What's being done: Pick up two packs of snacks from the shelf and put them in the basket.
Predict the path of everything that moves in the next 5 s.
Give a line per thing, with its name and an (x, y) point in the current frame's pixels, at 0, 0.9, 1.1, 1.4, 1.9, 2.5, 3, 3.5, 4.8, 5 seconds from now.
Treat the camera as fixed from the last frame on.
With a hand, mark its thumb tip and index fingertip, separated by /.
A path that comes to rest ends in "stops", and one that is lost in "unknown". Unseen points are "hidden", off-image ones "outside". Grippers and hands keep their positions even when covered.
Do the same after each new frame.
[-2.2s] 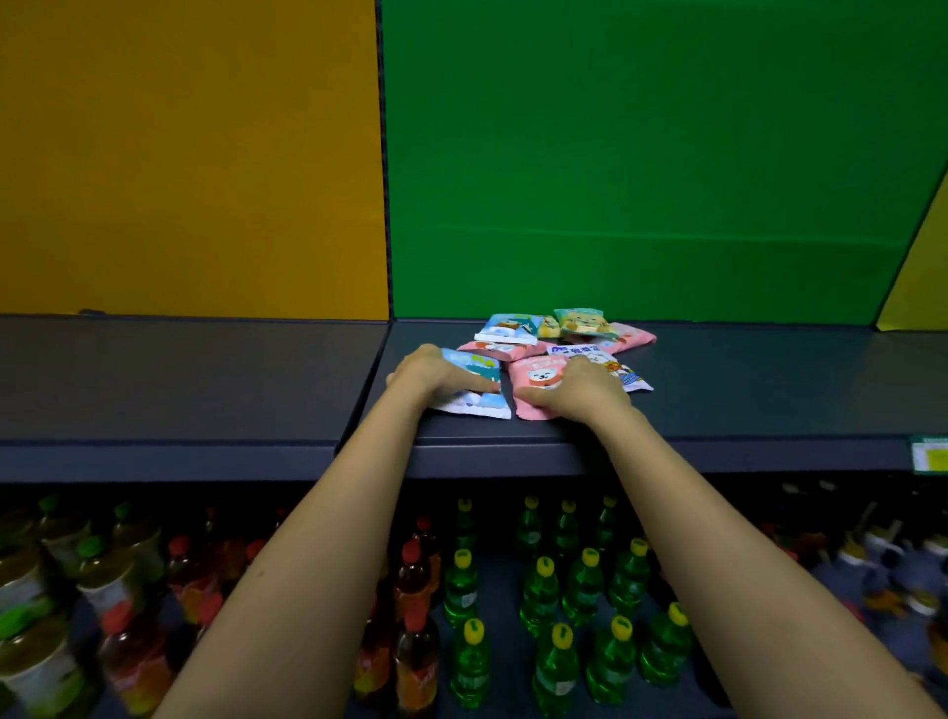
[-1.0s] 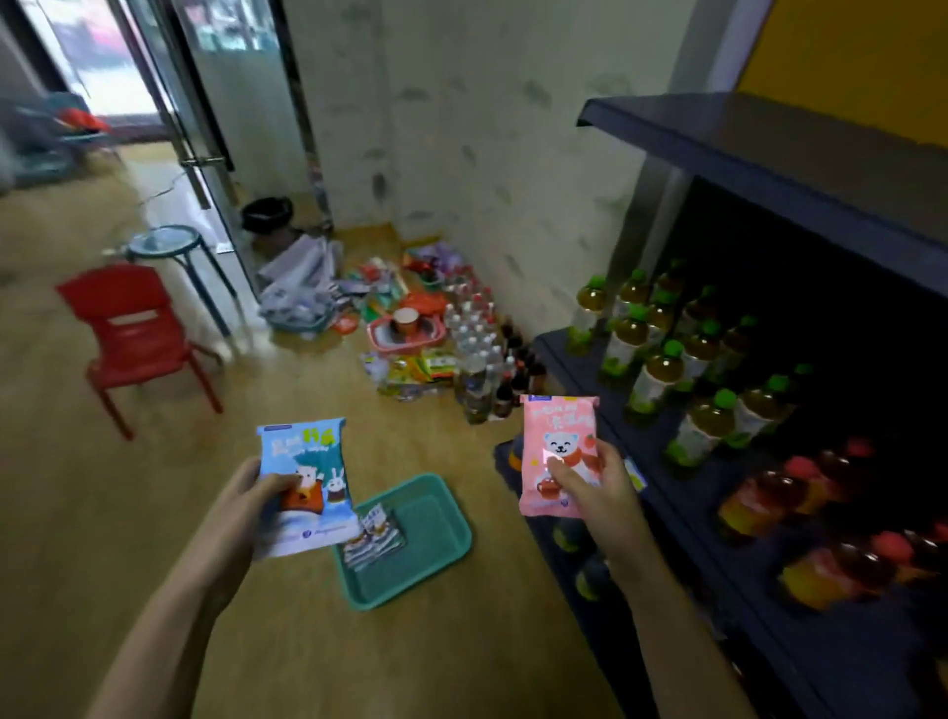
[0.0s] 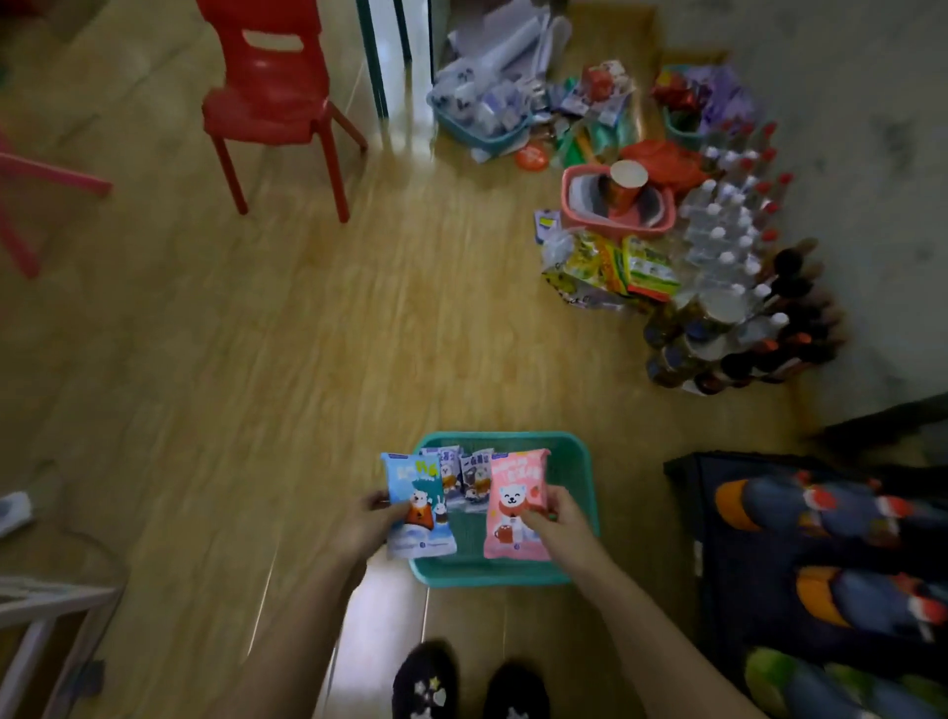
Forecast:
blue snack pack: (419, 504) (460, 481) (460, 481) (460, 481) (460, 481) hidden hidden hidden hidden hidden
pink snack pack: (518, 504) (480, 477) stops
left hand: (409, 507)/(414, 505) (429, 471)/(424, 464) (428, 436)/(429, 437) (572, 370)/(552, 389) unknown
right hand: (518, 509)/(525, 495) (509, 479)/(518, 470) (592, 480)/(593, 465) outside unknown

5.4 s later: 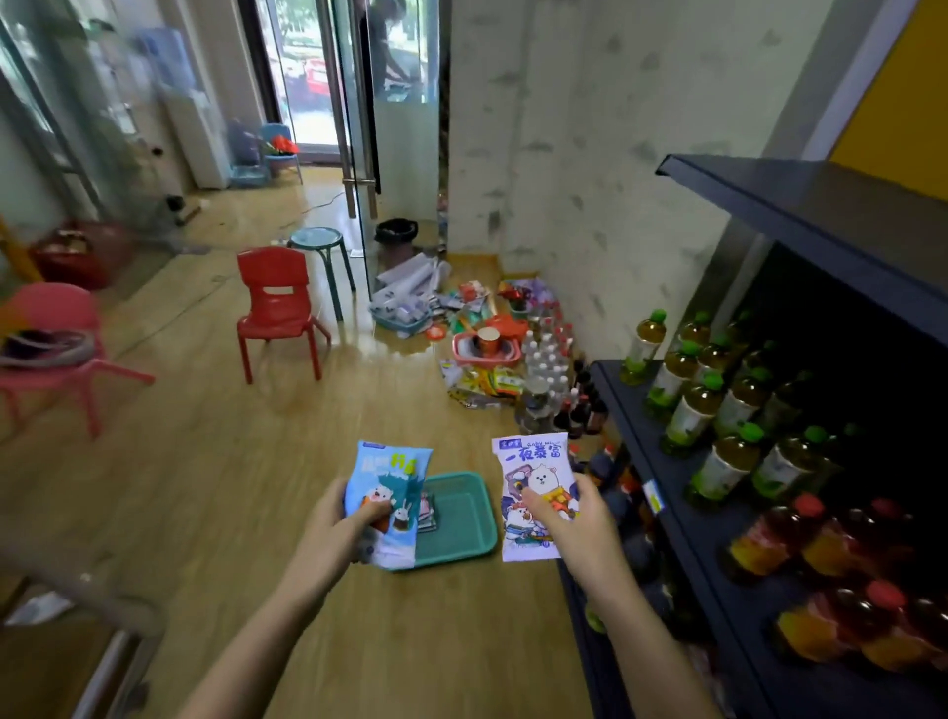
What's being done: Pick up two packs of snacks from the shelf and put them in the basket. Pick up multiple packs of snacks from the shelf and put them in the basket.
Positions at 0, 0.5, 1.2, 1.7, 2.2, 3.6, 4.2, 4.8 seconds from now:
blue snack pack: (387, 504) (366, 451) (388, 476) (390, 496) stops
purple snack pack: (535, 497) (444, 444) (421, 477) (413, 495) stops
left hand: (388, 501)/(381, 504) (361, 457)/(363, 457) (384, 484)/(381, 482) (388, 503)/(382, 502) (379, 458)/(377, 460) (885, 481)/(879, 481) unknown
right hand: (520, 493)/(541, 494) (449, 442)/(446, 438) (424, 477)/(425, 478) (417, 496)/(422, 496) (429, 463)/(430, 458) outside unknown

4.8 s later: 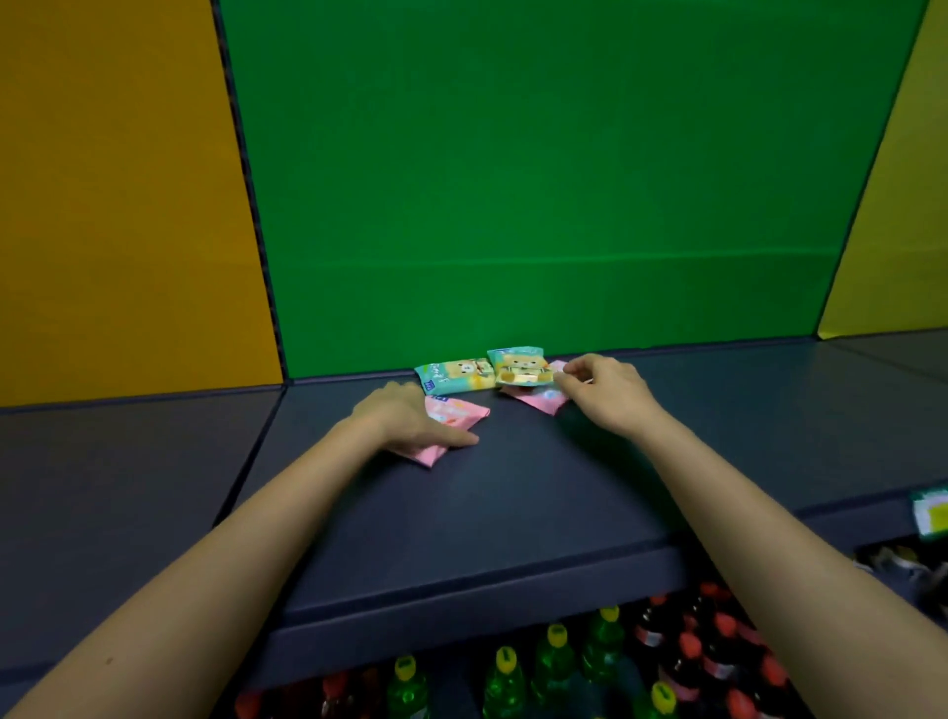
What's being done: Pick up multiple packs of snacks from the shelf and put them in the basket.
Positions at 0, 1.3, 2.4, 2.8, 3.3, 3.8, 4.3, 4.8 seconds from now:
pink snack pack: (441, 427) (459, 373) (352, 356) outside hidden hidden hidden hidden
green snack pack: (455, 377) (455, 377) (388, 363) outside hidden hidden hidden hidden
green snack pack: (520, 366) (584, 371) (510, 378) (239, 449) hidden hidden hidden hidden
pink snack pack: (541, 394) (541, 394) (535, 332) (177, 390) hidden hidden hidden hidden
left hand: (475, 437)/(417, 411) (479, 352)/(442, 376) (362, 342)/(353, 352) outside unknown
right hand: (556, 371)/(562, 371) (572, 364)/(605, 364) (483, 362)/(505, 364) (190, 433)/(194, 439) unknown

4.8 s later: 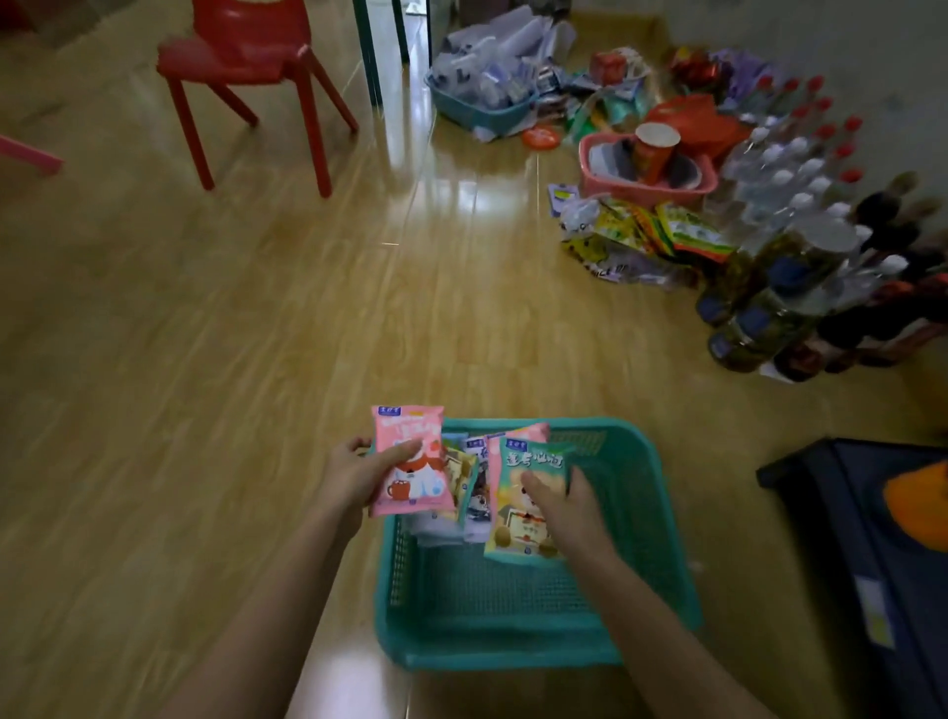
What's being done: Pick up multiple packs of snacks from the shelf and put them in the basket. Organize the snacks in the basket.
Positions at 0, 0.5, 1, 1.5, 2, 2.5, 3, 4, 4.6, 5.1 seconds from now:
pink snack pack: (410, 460) (424, 468) (434, 471) (411, 498) (438, 594) (569, 593) (556, 583) (533, 626) stops
green snack pack: (456, 477) (451, 481) (438, 500) (439, 495) (439, 495) (439, 495) (439, 495) (433, 477) (455, 543) (570, 594)
green snack pack: (527, 501) (503, 502) (506, 510) (506, 516) (547, 519) (640, 558) (611, 584) stops
pink snack pack: (511, 443) (483, 457) (486, 457) (491, 475) (491, 475) (491, 475) (491, 475) (491, 480) (579, 568) (562, 573)
left hand: (419, 450)/(388, 446) (425, 444)/(415, 434) (443, 450)/(438, 439) (413, 457)/(413, 448) (426, 559)/(443, 546) (558, 579)/(563, 569) (548, 567)/(546, 567) (448, 471)/(417, 463) (439, 537)/(444, 540) (559, 606)/(556, 594)
right hand: (520, 472)/(533, 469) (506, 469)/(526, 469) (506, 472)/(525, 476) (509, 472)/(522, 480) (563, 476)/(571, 470) (654, 526)/(659, 500) (619, 559)/(627, 539) (489, 477)/(507, 484) (593, 567)/(591, 564) (612, 544)/(612, 544)

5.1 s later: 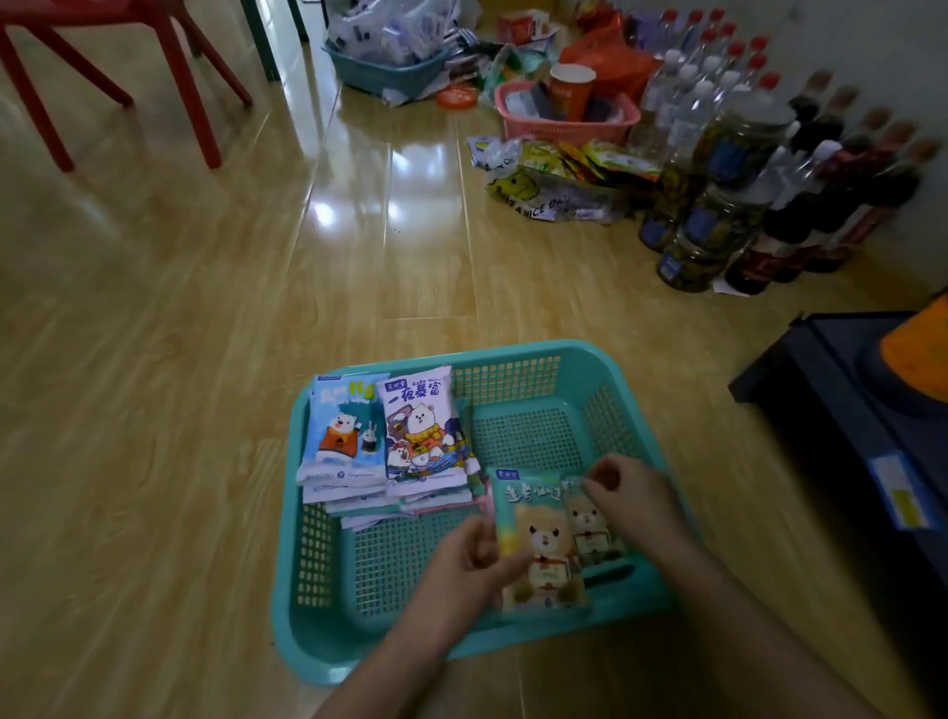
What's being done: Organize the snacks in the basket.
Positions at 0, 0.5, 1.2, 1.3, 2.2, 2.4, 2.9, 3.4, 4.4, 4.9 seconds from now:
blue snack pack: hidden hidden hidden hidden (342, 441) (342, 441) (342, 441) (342, 441) (352, 465) (387, 530)
pink snack pack: hidden hidden hidden hidden (420, 426) (420, 426) (420, 426) (420, 426) (531, 418) (517, 521)
blue snack pack: (344, 428) (344, 428) (346, 430) (348, 428) (386, 590) (383, 574) (392, 573) (390, 589) stops
purple snack pack: (422, 430) (422, 430) (417, 429) (416, 430) (541, 420) (544, 436) (547, 412) (531, 442) stops
green snack pack: (536, 540) (589, 518) (563, 512) stops
pink snack pack: (521, 522) (496, 532) stops
left hand: (524, 559)/(520, 545) (578, 513)/(559, 516) (369, 425)/(309, 418) (367, 423)/(310, 422) (376, 559)/(366, 569) (365, 555)/(367, 545) (369, 552)/(369, 542) (309, 465)/(291, 440) (337, 459)/(348, 473) (374, 546)/(385, 531)
right hand: (583, 475)/(583, 477) (614, 443)/(607, 438) (404, 430)/(453, 410) (404, 430)/(451, 421) (538, 420)/(546, 425) (545, 431)/(552, 438) (559, 407)/(566, 416) (489, 365)/(490, 366) (521, 408)/(524, 430) (508, 519)/(551, 515)

